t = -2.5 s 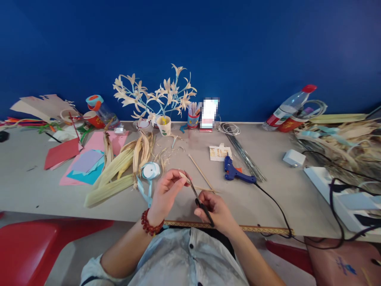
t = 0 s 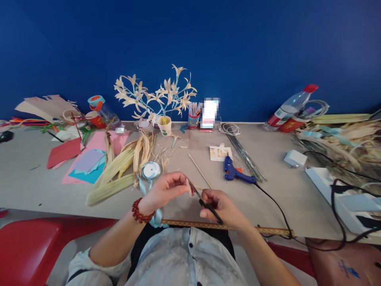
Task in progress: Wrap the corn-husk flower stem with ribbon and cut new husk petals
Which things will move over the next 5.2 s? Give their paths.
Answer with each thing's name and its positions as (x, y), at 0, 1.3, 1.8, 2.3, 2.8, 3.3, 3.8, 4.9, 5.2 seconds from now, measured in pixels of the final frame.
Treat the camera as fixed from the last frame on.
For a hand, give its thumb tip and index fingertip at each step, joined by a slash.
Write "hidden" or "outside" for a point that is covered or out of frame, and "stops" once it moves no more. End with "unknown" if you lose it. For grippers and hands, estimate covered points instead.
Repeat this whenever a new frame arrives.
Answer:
black-handled scissors: (202, 201) (203, 201) (202, 198) (205, 189) (215, 184) (214, 184) (211, 184) (210, 193) (210, 193)
small corn-husk petal: (189, 187) (190, 187) (189, 186) (187, 182) (184, 178) (185, 175) (186, 178) (190, 168) (188, 171)
left hand: (192, 187)/(190, 190) (191, 186)/(189, 191) (190, 185)/(189, 190) (189, 181)/(188, 187) (186, 178)/(185, 180) (186, 177)/(184, 170) (185, 181)/(184, 174) (187, 170)/(188, 172) (186, 170)/(187, 174)
right hand: (200, 213)/(209, 207) (199, 212)/(210, 206) (197, 209)/(210, 204) (198, 196)/(212, 196) (218, 188)/(226, 186) (216, 189)/(225, 187) (215, 192)/(222, 191) (190, 168)/(193, 171) (190, 172)/(192, 175)

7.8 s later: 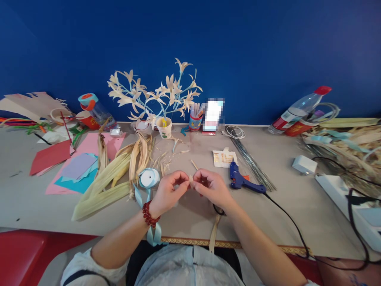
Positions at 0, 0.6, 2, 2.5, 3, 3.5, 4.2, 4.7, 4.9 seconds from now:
left hand: (188, 182)/(188, 185) (188, 184)/(189, 186) (190, 182)/(190, 184) (189, 185)/(193, 178) (190, 180)/(190, 178) (184, 178)/(185, 183) (181, 177)/(184, 181) (183, 176)/(186, 179) (188, 179)/(190, 182)
right hand: (192, 183)/(195, 186) (194, 186)/(196, 186) (194, 178)/(196, 182) (196, 176)/(199, 181) (194, 177)/(195, 179) (195, 183)/(194, 185) (199, 181)/(198, 185) (200, 178)/(198, 181) (196, 179)/(195, 180)

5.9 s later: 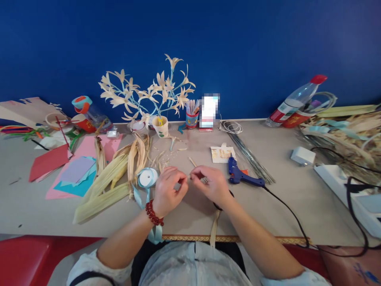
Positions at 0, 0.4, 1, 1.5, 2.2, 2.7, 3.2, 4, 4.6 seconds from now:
left hand: (184, 179)/(186, 182) (184, 179)/(186, 182) (182, 178)/(183, 182) (182, 177)/(183, 182) (185, 178)/(184, 184) (188, 176)/(188, 181) (184, 174)/(186, 182) (179, 176)/(180, 178) (182, 178)/(183, 180)
right hand: (195, 175)/(194, 178) (192, 178)/(191, 181) (199, 171)/(198, 174) (199, 172)/(198, 174) (195, 182)/(186, 177) (191, 173)/(192, 178) (192, 178)/(188, 178) (196, 178)/(196, 181) (193, 179)/(194, 181)

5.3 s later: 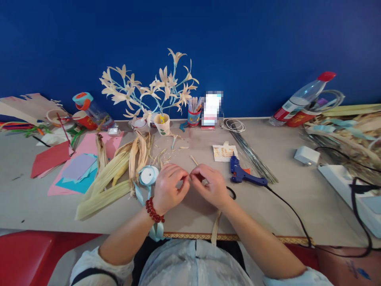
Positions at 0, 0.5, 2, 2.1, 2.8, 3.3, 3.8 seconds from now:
small corn-husk petal: (189, 176) (188, 176) (177, 142) stops
narrow corn-husk strip: (215, 228) (215, 228) (215, 228) (215, 228) (208, 228) (199, 195) (199, 182)
left hand: (187, 177)/(189, 181) (184, 176)/(184, 181) (191, 184)/(192, 188) (189, 182)/(191, 186) (190, 180)/(190, 185) (194, 195)/(195, 195) (180, 173)/(189, 175)
right hand: (194, 177)/(193, 180) (194, 177)/(193, 179) (195, 148)/(194, 150) (201, 162)/(199, 164) (220, 217)/(219, 222) (207, 201)/(207, 203) (209, 176)/(201, 177)

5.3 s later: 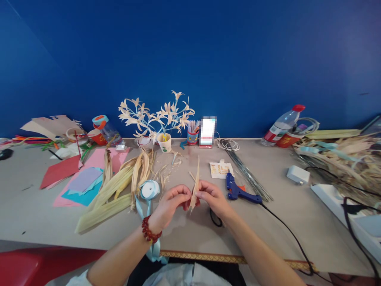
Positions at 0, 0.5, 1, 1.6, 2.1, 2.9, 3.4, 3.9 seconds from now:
narrow corn-husk strip: (195, 191) (195, 192) (138, 168) hidden hidden hidden hidden hidden
left hand: (191, 195)/(191, 201) (194, 200)/(190, 202) (142, 179)/(143, 175) (151, 156)/(151, 157) (156, 169)/(155, 171) (157, 166)/(157, 165) (134, 165)/(135, 164) (167, 187)/(164, 189)
right hand: (195, 192)/(197, 196) (195, 195)/(198, 198) (196, 187)/(196, 193) (194, 186)/(195, 192) (192, 187)/(194, 192) (190, 189)/(193, 194) (189, 191)/(191, 195) (170, 210)/(169, 197)

